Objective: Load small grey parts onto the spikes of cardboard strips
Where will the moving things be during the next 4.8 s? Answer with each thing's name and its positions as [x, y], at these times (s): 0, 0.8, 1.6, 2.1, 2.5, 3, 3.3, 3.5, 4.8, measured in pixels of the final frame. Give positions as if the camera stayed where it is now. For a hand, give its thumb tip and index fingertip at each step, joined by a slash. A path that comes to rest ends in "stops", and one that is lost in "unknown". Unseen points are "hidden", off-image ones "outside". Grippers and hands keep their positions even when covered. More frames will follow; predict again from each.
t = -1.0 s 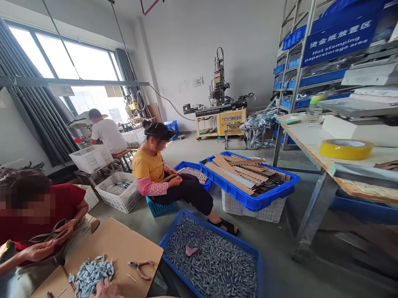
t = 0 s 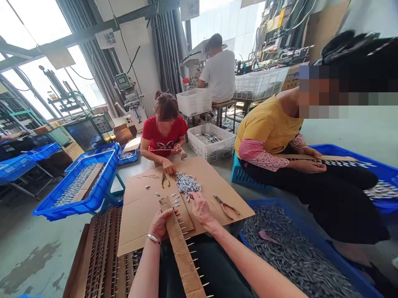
small grey part: [191, 196] [180, 208] [178, 209] hidden hidden hidden hidden hidden hidden
small grey part: hidden hidden hidden hidden [190, 200] [185, 211] [185, 212] [183, 212] hidden
right hand: [192, 199]/[187, 196] [179, 206]/[181, 208] [176, 207]/[180, 212] [187, 196]/[189, 199] [191, 201]/[190, 202] [185, 214]/[182, 215] [185, 214]/[181, 216] [184, 214]/[180, 216] [192, 203]/[192, 204]

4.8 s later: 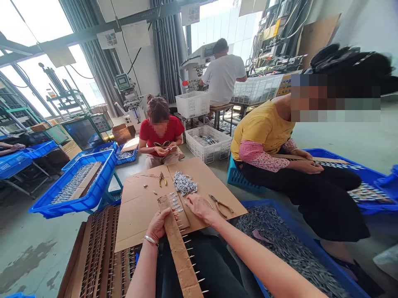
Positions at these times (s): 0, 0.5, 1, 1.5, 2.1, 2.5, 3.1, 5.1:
spiked cardboard strip: [178, 251] [179, 252] [178, 252] [179, 252] [178, 252] [179, 252] [180, 251] [174, 241]
small grey part: [187, 200] [186, 212] [185, 216] [181, 214] [179, 214] [179, 215] hidden hidden
left hand: [171, 208]/[174, 210] [175, 217]/[176, 213] [174, 217]/[176, 215] [174, 217]/[176, 215] [176, 217]/[175, 211] [176, 216]/[175, 212] [174, 216]/[174, 215] [177, 226]/[172, 219]
right hand: [189, 201]/[189, 202] [188, 212]/[187, 213] [185, 216]/[181, 217] [181, 216]/[179, 216] [178, 215]/[180, 216] [180, 213]/[181, 215] [196, 195]/[191, 195] [178, 227]/[180, 230]

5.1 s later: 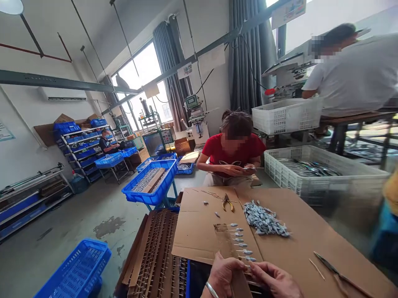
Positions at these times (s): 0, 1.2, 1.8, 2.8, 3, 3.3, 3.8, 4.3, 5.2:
spiked cardboard strip: [237, 277] outside outside outside outside outside outside outside outside
small grey part: hidden hidden [278, 255] [247, 274] [248, 274] [247, 273] [250, 276] [246, 274] hidden
left hand: [244, 261]/[236, 250] [235, 273]/[236, 272] [236, 271]/[239, 272] [240, 279]/[241, 273] [241, 279]/[241, 273] [241, 279]/[240, 273] [246, 282]/[240, 276] [245, 281]/[240, 276] [248, 289]/[247, 284]
right hand: [246, 263]/[248, 270] [285, 240]/[279, 241] [277, 263]/[272, 252] [251, 270]/[254, 278] [251, 271]/[255, 278] [250, 271]/[254, 278] [249, 273]/[253, 286] [245, 270]/[252, 285] [263, 296]/[259, 296]

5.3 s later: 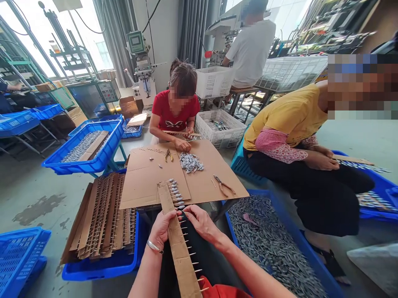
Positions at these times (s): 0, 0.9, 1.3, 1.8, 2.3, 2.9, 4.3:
spiked cardboard strip: [178, 245] [178, 245] [178, 246] [178, 246] [178, 246] [178, 245] [157, 218]
left hand: [178, 212]/[177, 209] [178, 211]/[177, 208] [177, 212]/[177, 208] [177, 211]/[177, 208] [179, 213]/[175, 209] [179, 213]/[177, 209] [154, 194]/[151, 194]
right hand: [185, 212]/[183, 215] [186, 211]/[183, 214] [184, 209]/[182, 213] [183, 207]/[185, 216] [181, 209]/[183, 213] [180, 210]/[183, 214] [171, 194]/[170, 196]

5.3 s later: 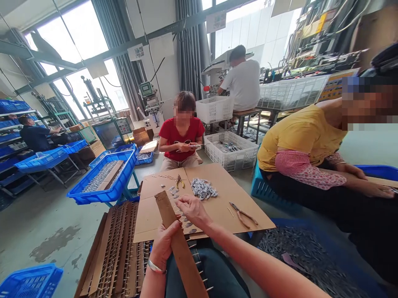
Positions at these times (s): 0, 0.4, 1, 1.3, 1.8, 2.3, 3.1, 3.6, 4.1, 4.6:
spiked cardboard strip: [180, 247] [179, 244] [177, 245] [179, 247] [178, 245] [180, 245] [186, 239] [185, 238] [174, 244] [174, 247]
red-handled pliers: [243, 214] [243, 214] [243, 214] [243, 214] [236, 207] [203, 205] [185, 204] [199, 205] hidden hidden
left hand: [178, 220]/[178, 215] [174, 213]/[176, 211] [165, 202]/[165, 197] [166, 201]/[165, 195] [166, 200]/[165, 198] [169, 201]/[169, 199] [180, 197]/[178, 193] [178, 197]/[176, 194] [167, 203]/[165, 204] [160, 201]/[162, 204]
right hand: [175, 200]/[174, 206] [172, 203]/[173, 203] [175, 204]/[178, 207] [187, 194]/[187, 199] [233, 204]/[234, 205] [199, 210]/[198, 206] [186, 204]/[192, 214] [198, 200]/[204, 210] unknown

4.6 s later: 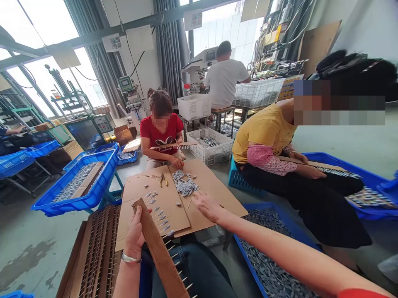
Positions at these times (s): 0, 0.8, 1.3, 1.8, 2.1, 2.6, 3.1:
thin wooden spike: hidden hidden hidden [170, 204] [157, 204] stops
right hand: [198, 204]/[196, 203] [192, 202]/[189, 204] [189, 204]/[186, 206] [170, 197]/[170, 199] [155, 203]/[156, 205] [155, 203]/[156, 206] [153, 204]/[158, 208]

